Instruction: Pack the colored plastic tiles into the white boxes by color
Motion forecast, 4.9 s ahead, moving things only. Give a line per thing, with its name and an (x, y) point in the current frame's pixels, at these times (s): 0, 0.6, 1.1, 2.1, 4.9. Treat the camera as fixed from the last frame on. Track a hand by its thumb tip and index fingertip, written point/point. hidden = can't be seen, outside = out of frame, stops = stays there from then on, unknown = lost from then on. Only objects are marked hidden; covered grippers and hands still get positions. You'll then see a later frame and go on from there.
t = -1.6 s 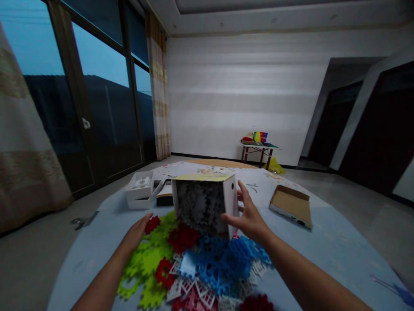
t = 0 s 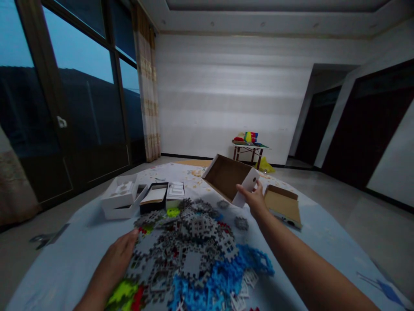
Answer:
flat cardboard lid: (282, 206) (282, 206) (282, 206) (206, 154) hidden
left hand: (136, 236)/(140, 233) (133, 245)/(138, 237) (133, 250)/(137, 241) (136, 242)/(140, 236) unknown

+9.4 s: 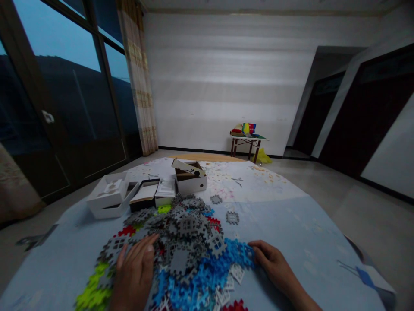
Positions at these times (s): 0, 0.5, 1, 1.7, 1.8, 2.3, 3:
left hand: (152, 251)/(159, 239) (151, 250)/(159, 238) (149, 248)/(156, 236) (148, 248)/(155, 237) stops

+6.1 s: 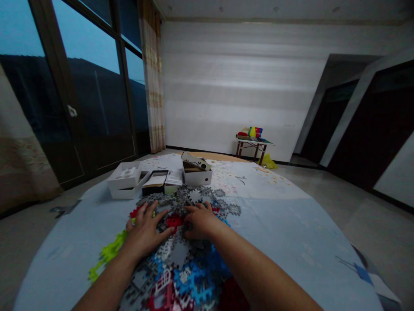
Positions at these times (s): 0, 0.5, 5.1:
left hand: (172, 226)/(167, 211) (162, 216)/(151, 202) (5, 259)/(16, 251)
right hand: (185, 237)/(182, 225) outside/(225, 245) (241, 261)/(239, 248)

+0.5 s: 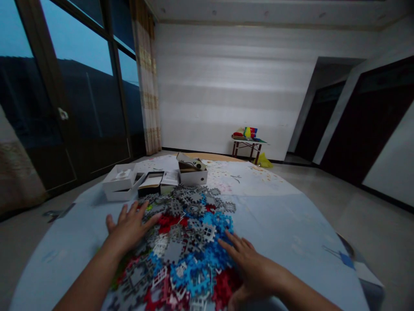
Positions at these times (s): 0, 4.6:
left hand: (158, 216)/(147, 202) outside/(8, 256)
right hand: outside/(219, 241) (236, 256)/(233, 243)

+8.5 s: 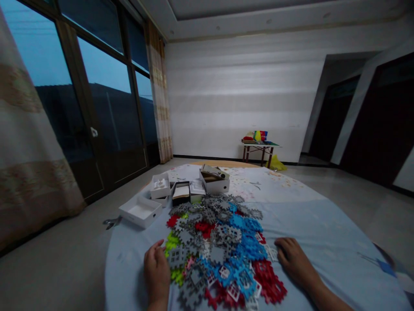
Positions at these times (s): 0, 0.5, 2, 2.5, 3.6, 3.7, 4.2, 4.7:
pile of gray and colored plastic tiles: (217, 248) (217, 248) (218, 241) (222, 242) (224, 245) stops
left hand: (158, 248)/(162, 243) (167, 244)/(168, 241) (192, 221)/(188, 217) (177, 217)/(178, 215) (195, 219)/(191, 213) (199, 220)/(193, 213) (196, 222)/(188, 214) (195, 218)/(192, 215)
right hand: (279, 251)/(273, 246) (280, 250)/(273, 247) (251, 274)/(242, 241) (200, 308)/(198, 294) (249, 286)/(235, 243) (246, 286)/(233, 240) (261, 243)/(250, 227) (268, 226)/(262, 220)

